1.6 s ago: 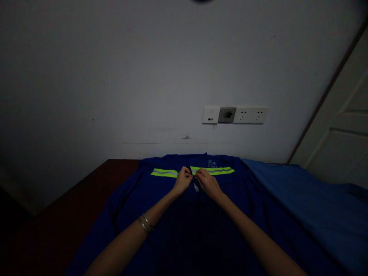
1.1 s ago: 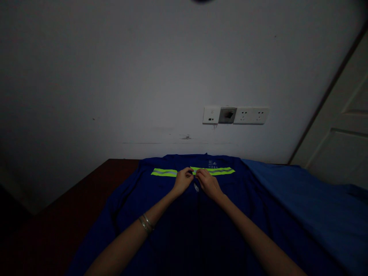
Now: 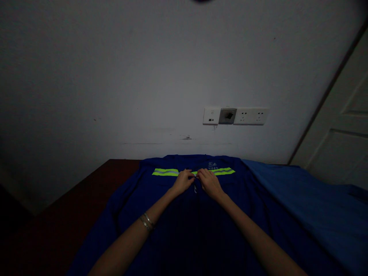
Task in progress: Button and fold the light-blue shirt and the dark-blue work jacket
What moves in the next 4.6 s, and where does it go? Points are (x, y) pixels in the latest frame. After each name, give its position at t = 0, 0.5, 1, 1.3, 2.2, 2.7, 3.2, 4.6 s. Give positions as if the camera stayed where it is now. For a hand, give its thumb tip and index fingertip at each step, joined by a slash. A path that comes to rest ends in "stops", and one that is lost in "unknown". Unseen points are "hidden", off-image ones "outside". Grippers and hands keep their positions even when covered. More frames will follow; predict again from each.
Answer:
right hand: (200, 177)/(197, 177) (199, 176)/(197, 175) (197, 175)/(199, 179) (193, 175)/(196, 180) (196, 176)/(195, 175) (197, 173)/(197, 173) stops

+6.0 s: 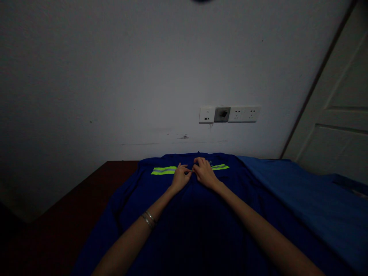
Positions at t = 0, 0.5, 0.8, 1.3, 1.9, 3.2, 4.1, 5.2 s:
left hand: (191, 172)/(193, 173) (190, 171)/(192, 173) (190, 171)/(192, 173) (191, 172)/(192, 172) (186, 184)/(191, 182) (167, 182)/(171, 182) (166, 172)/(164, 177) (165, 175)/(165, 177)
right hand: (195, 170)/(193, 170) (194, 171)/(192, 169) (194, 171)/(192, 170) (199, 170)/(197, 168) (208, 186)/(203, 184) (179, 178)/(176, 178) (172, 179)/(172, 181) (172, 183)/(172, 183)

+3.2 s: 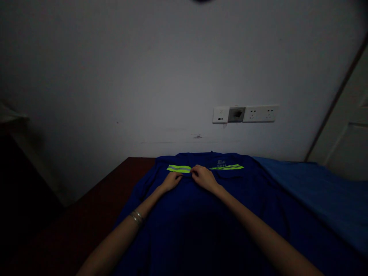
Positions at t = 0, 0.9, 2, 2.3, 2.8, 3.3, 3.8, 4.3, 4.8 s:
dark-blue work jacket with neon reflective stripes: (205, 213) (206, 206) stops
left hand: (182, 178)/(186, 178) (181, 169)/(179, 173) (179, 171)/(180, 173) (181, 168)/(181, 171) (185, 168)/(184, 171) (185, 167)/(182, 173) (183, 166)/(180, 173) (182, 170)/(183, 169) (182, 173)/(184, 173)
right hand: (194, 173)/(190, 173) (187, 175)/(186, 176) (186, 178)/(187, 179) (186, 176)/(187, 177) stops

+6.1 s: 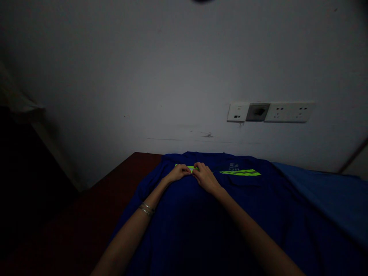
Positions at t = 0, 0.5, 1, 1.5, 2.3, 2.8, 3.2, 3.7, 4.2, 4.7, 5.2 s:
dark-blue work jacket with neon reflective stripes: (216, 215) (216, 215) (216, 215) (216, 215) (215, 216) (214, 216) (220, 221) (223, 220) (221, 213) stops
left hand: (190, 174)/(191, 174) (190, 173)/(191, 175) (189, 173)/(191, 173) (190, 175)/(192, 175) (184, 173)/(187, 171) (184, 168)/(186, 168) (191, 168)/(195, 164) (245, 183)/(246, 177) (244, 178)/(246, 181) (238, 171)/(240, 175) (237, 171)/(240, 173)
right hand: (195, 175)/(193, 173) (196, 176)/(193, 176) (193, 174)/(193, 174) (193, 177)/(193, 176) (194, 182)/(191, 180) (201, 176)/(196, 173) (254, 174)/(247, 172) (269, 172)/(260, 169) (271, 174)/(262, 171) (260, 183)/(254, 181) (250, 185)/(248, 184)

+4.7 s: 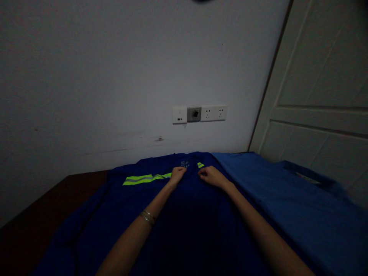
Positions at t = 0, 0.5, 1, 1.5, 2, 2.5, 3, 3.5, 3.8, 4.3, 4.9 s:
left hand: (187, 170)/(189, 172) (186, 170)/(188, 171) (188, 172)/(190, 174) (190, 172)/(191, 175) (190, 172)/(191, 176) (188, 175)/(192, 174) stops
right hand: (201, 176)/(198, 176) (195, 180)/(195, 180) (194, 179)/(195, 179) (194, 177)/(195, 177) stops

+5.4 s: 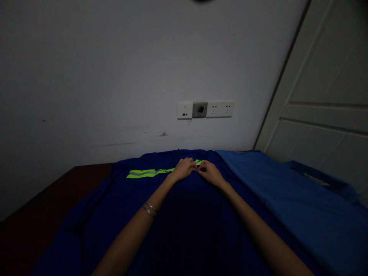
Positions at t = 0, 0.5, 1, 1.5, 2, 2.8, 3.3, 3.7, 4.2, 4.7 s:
left hand: (195, 169)/(197, 170) (195, 171)/(196, 172) (195, 177)/(195, 174) (194, 177)/(195, 174) (194, 177)/(195, 176) (198, 175)/(195, 170) (200, 173)/(195, 170) (197, 173)/(195, 172) stops

